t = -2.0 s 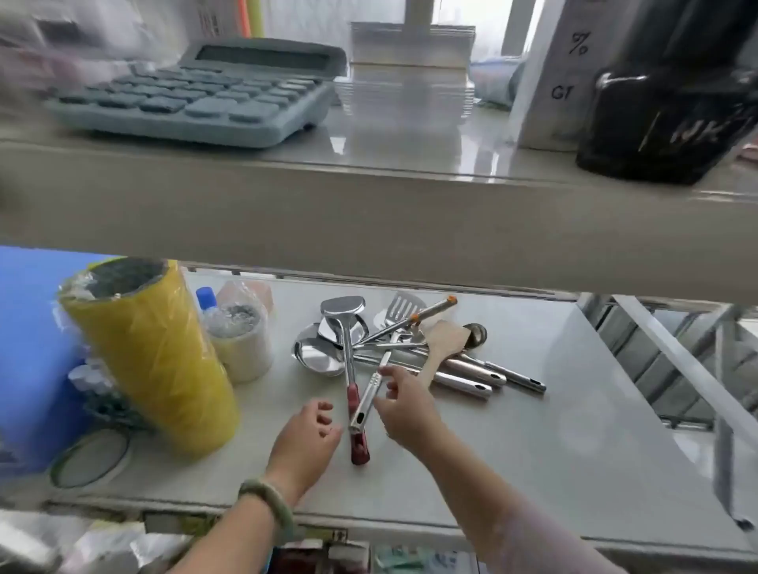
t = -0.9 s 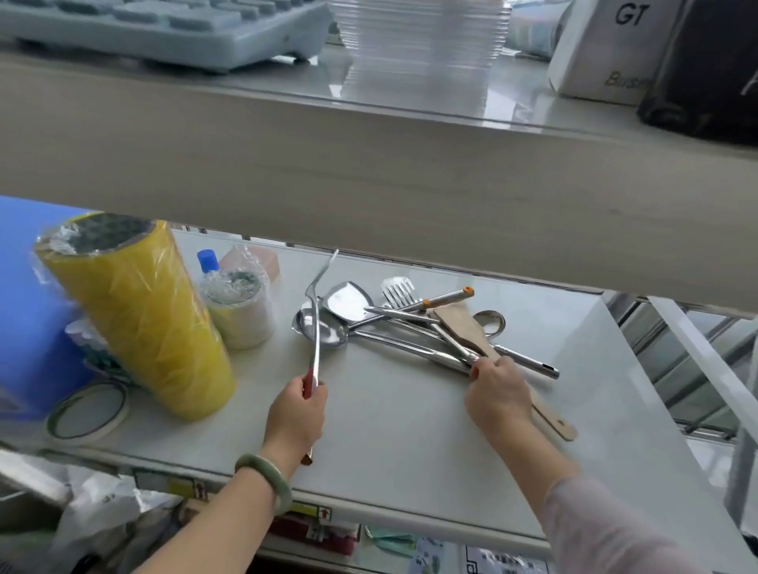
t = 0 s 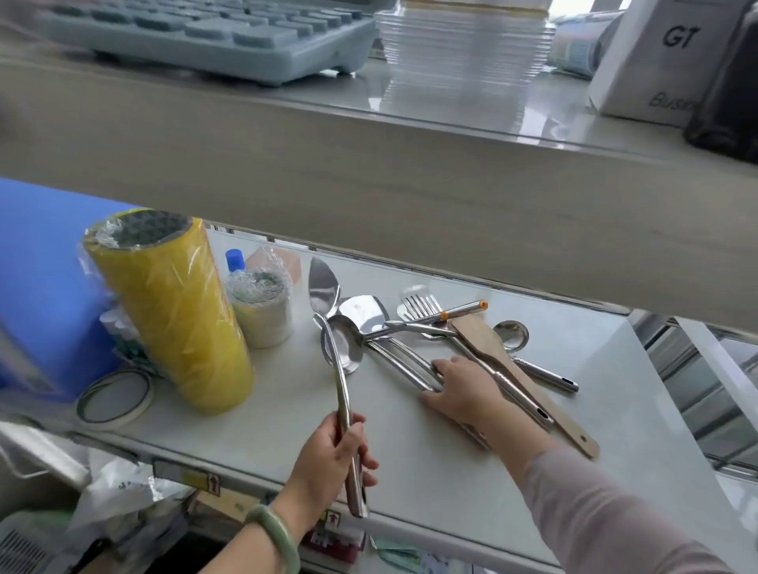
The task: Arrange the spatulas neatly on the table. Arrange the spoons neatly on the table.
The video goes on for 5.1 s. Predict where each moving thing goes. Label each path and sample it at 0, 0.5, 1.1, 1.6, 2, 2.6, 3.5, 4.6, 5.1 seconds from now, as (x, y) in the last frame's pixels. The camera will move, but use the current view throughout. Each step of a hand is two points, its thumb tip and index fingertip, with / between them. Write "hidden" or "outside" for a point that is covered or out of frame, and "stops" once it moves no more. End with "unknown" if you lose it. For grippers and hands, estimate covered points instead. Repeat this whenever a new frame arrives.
steel spatula: (339, 376) (334, 381) (340, 368) (330, 359) (389, 379) (520, 422) (632, 431) (612, 428) (612, 428)
steel spatula: (424, 365) (376, 389) (394, 383) (441, 434) (494, 437) (590, 441) (668, 434) (648, 433) (648, 433)
steel spatula: (412, 375) (369, 393) (404, 398) (450, 430) (484, 450) (570, 448) (645, 439) (629, 436) (629, 436)
large steel ladle with orange-trimmed handle: (400, 328) (400, 328) (400, 328) (400, 328) (400, 328) (400, 328) (400, 328) (411, 346) (396, 346)
left hand: (359, 422)/(364, 422) (362, 419)/(372, 412) (358, 389)/(374, 393) (339, 372)/(352, 380) (403, 401)/(403, 415) (525, 451)/(535, 446) (650, 464)/(636, 455) (388, 362)/(387, 329) (410, 352)/(405, 344)
right hand: (421, 391)/(434, 372) (364, 408)/(360, 408) (369, 373)/(375, 387) (426, 442)/(427, 448) (480, 470)/(472, 455) (564, 456)/(551, 428) (636, 443)/(634, 425) (492, 395)/(489, 366) (500, 417)/(500, 382)

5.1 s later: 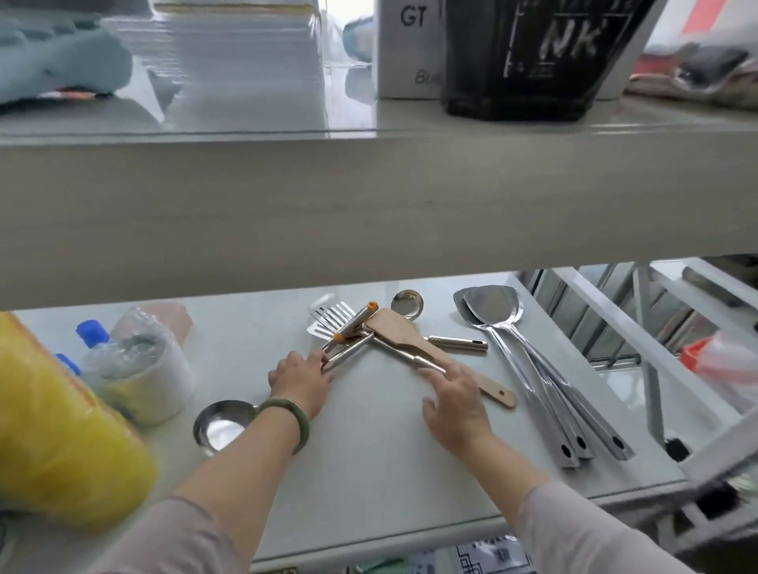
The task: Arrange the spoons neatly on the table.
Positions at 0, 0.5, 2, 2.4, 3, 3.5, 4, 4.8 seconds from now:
slotted steel turner: (386, 344) (386, 344) (386, 344) (386, 344) (386, 344) (386, 344) (381, 344) (368, 357)
wooden spatula: (435, 354) (407, 351) (431, 356) (431, 356) (431, 356) (431, 356) (416, 357) (379, 372)
large steel ladle with orange-trimmed handle: (302, 369) (283, 367) (333, 408) (377, 419) (479, 390) (527, 373) (520, 367) (506, 374)
small steel ladle: (366, 338) (346, 336) (396, 358) (389, 377) (463, 356) (515, 350) (512, 346) (506, 354)
left hand: (329, 366)/(323, 360) (298, 359)/(297, 371) (321, 416)/(353, 405) (366, 417)/(392, 417) (451, 385)/(467, 371) (474, 415)/(488, 384) (449, 411)/(461, 393) (409, 429)/(425, 407)
right hand: (429, 398)/(420, 365) (436, 382)/(433, 367) (401, 375)/(389, 379) (388, 397)/(370, 395) (459, 378)/(448, 373) (508, 366)/(512, 369) (521, 352)/(519, 360) (444, 363)/(435, 345)

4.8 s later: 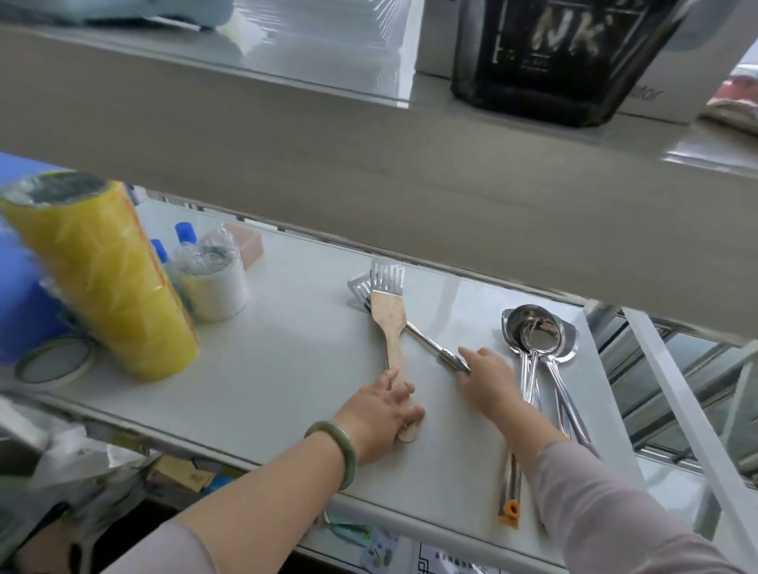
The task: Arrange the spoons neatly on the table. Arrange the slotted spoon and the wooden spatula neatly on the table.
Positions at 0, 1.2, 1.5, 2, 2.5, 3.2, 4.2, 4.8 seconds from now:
steel spatula: (561, 393) (561, 393) (561, 393) (561, 393) (566, 409) (566, 420) (570, 414) (574, 414)
slotted steel turner: (391, 335) (382, 346) (416, 360) (466, 378) (463, 383) (463, 383) (474, 385) (478, 384)
slotted steel turner: (419, 335) (393, 353) (429, 370) (477, 389) (482, 394) (482, 394) (488, 393) (490, 392)
wooden spatula: (393, 352) (276, 341) (277, 343) (281, 337) (341, 354) (433, 384) (422, 385) (422, 385)
left hand: (399, 413)/(425, 401) (284, 384)/(320, 367) (391, 400)/(404, 390) (298, 375)/(306, 345) (347, 381)/(343, 343) (457, 420)/(452, 382) (499, 440)/(495, 400) (520, 438)/(514, 412)
right hand: (460, 370)/(461, 350) (378, 393)/(402, 377) (401, 406)/(431, 400) (459, 424)/(482, 410) (540, 403)/(568, 381) (558, 440)/(553, 437) (531, 428)/(549, 400) (531, 425)/(533, 414)

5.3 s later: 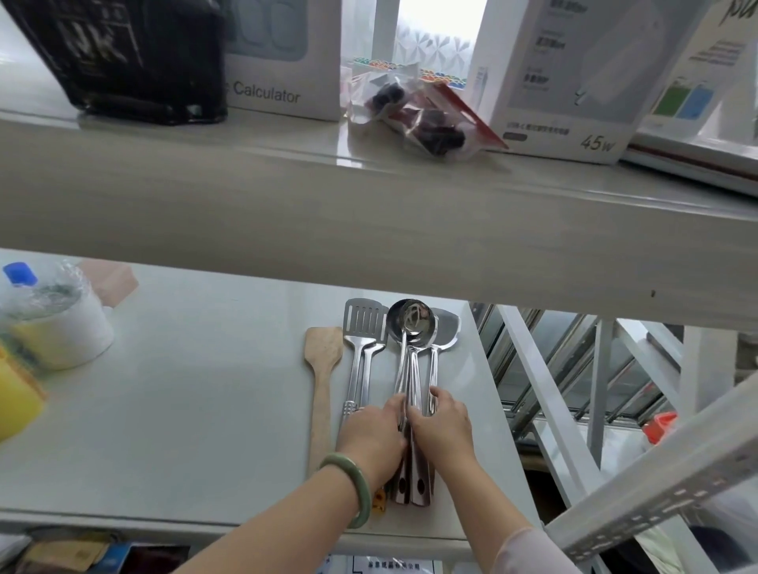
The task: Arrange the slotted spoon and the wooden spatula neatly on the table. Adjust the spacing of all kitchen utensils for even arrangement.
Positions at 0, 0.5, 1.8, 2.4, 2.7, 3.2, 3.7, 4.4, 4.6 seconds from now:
steel spatula: hidden (412, 398) (333, 374) (159, 377) (98, 366) (101, 372) (114, 375) stops
steel spatula: (432, 393) (431, 394) (339, 360) (169, 376) (172, 370) (205, 367) (202, 379) stops
steel spatula: hidden (421, 398) (335, 370) (157, 379) (159, 370) (166, 374) stops
large steel ladle with orange-trimmed handle: (399, 395) (382, 395) (392, 397) (392, 397) (392, 397) (392, 397) (392, 397) (401, 401) (434, 397)
small steel ladle: (403, 370) (382, 369) (392, 377) (392, 377) (392, 377) (392, 377) (392, 377) (400, 382) (433, 379)
left hand: (398, 424)/(402, 386) (370, 422)/(381, 385) (329, 392)/(351, 398) (127, 396)/(140, 416) (95, 405)/(78, 402) (83, 413)/(76, 407) (111, 412)/(100, 388) (348, 440)/(336, 391) (366, 434)/(352, 389)
right hand: (411, 406)/(431, 386) (404, 407)/(439, 376) (320, 376)/(323, 366) (153, 380)/(154, 389) (153, 372)/(158, 383) (191, 373)/(203, 379) (199, 374)/(221, 374) (391, 425)/(406, 387) (428, 422)/(442, 385)

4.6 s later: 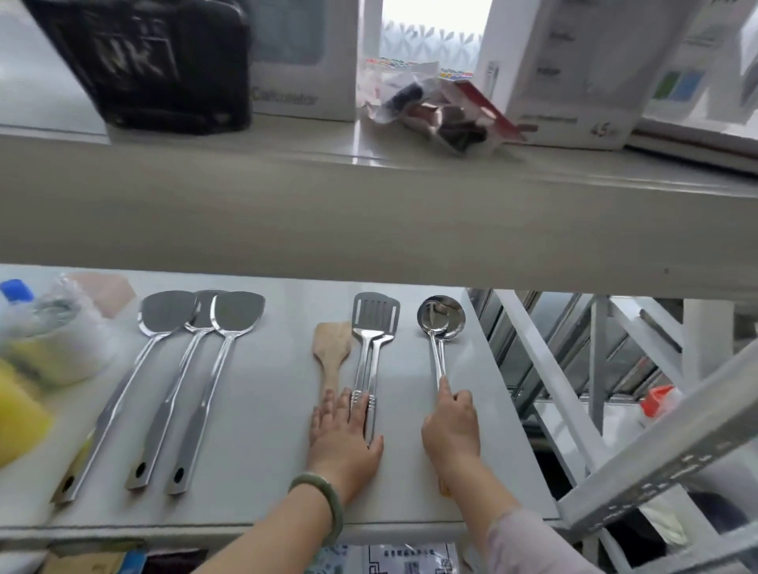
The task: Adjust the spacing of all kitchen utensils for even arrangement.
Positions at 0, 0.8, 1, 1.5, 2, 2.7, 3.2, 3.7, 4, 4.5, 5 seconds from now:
slotted steel turner: (361, 374) (391, 375) (375, 361) (260, 365) (265, 373) (266, 380) stops
slotted steel turner: (373, 379) (409, 376) (407, 366) (309, 363) (306, 372) (312, 376) stops
wooden spatula: (329, 386) (329, 386) (329, 386) (329, 386) (329, 386) (359, 389) (373, 383) stops
large steel ladle with orange-trimmed handle: (442, 386) (464, 381) (464, 381) (464, 381) (464, 381) (464, 384) (466, 383) (465, 383) (468, 383) (460, 375) (474, 385)
small steel ladle: (439, 368) (461, 361) (461, 361) (461, 361) (461, 361) (460, 367) (418, 371) (416, 382) (431, 389) (430, 397) (434, 396)
left hand: (380, 426)/(362, 383) (392, 407)/(387, 388) (379, 410)/(372, 386) (262, 415)/(257, 407) (268, 414)/(257, 378) (392, 442)/(385, 400) (403, 429)/(401, 386) (421, 432)/(426, 400) (436, 444)/(442, 409) (430, 459)/(444, 423) (430, 452)/(447, 422)
right hand: (438, 410)/(450, 374) (400, 400)/(407, 402) (406, 395)/(411, 399) (303, 392)/(306, 394) (302, 397)/(309, 386) (457, 407)/(465, 388) (421, 446)/(428, 417) (466, 424)/(479, 388) (470, 431)/(480, 395) (458, 420)/(470, 383) (477, 431)/(486, 393)

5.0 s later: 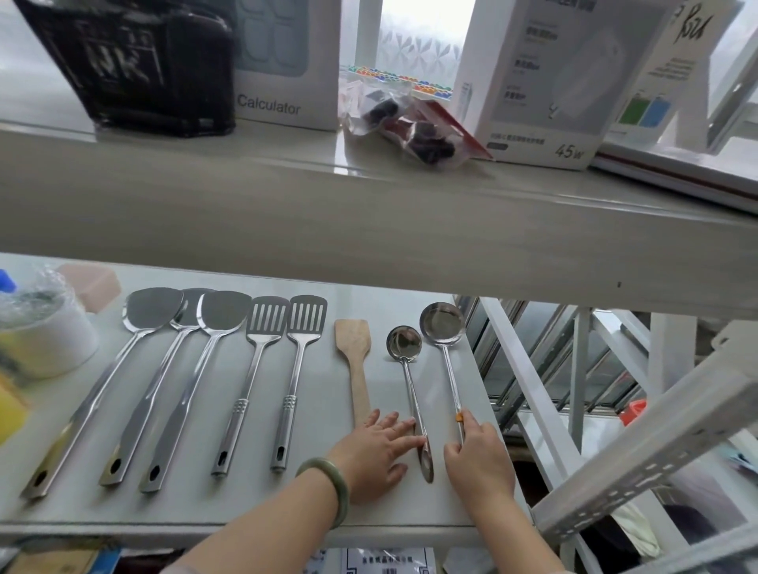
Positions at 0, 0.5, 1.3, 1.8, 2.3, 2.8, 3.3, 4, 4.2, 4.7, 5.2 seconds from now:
steel spatula: (102, 382) (102, 382) (102, 382) (102, 382) (102, 382) (102, 382) (102, 382) (102, 382) (102, 382) (85, 371) (71, 373)
steel spatula: (193, 383) (193, 383) (193, 383) (193, 383) (193, 383) (193, 383) (193, 383) (193, 383) (192, 379) (216, 374) (204, 374)
wooden spatula: (359, 385) (365, 385) (392, 378) (395, 383) (395, 383) (435, 387) (453, 399) stops
large steel ladle with orange-trimmed handle: (455, 392) (454, 392) (383, 360) (353, 369) (347, 371) (351, 379) (378, 383) stops
small steel ladle: (413, 400) (413, 400) (432, 403) (429, 403) (436, 393) (453, 387) (423, 397) (410, 404) stops
left hand: (408, 456)/(426, 427) (392, 449)/(405, 412) (393, 439)/(401, 408) (342, 412)/(346, 403) (357, 420)/(350, 408) (364, 434)/(348, 445) (389, 436)/(375, 418) (79, 430)/(88, 395) (88, 439)/(91, 394) (64, 429)/(81, 386) (55, 428)/(75, 382)
right hand: (455, 437)/(465, 400) (456, 431)/(466, 400) (389, 400)/(396, 364) (352, 401)/(352, 387) (439, 415)/(442, 422) (437, 413)/(450, 421) (429, 413)/(426, 398) (191, 408)/(206, 370) (135, 425)/(147, 383) (189, 415)/(201, 390) (133, 424)/(149, 380)

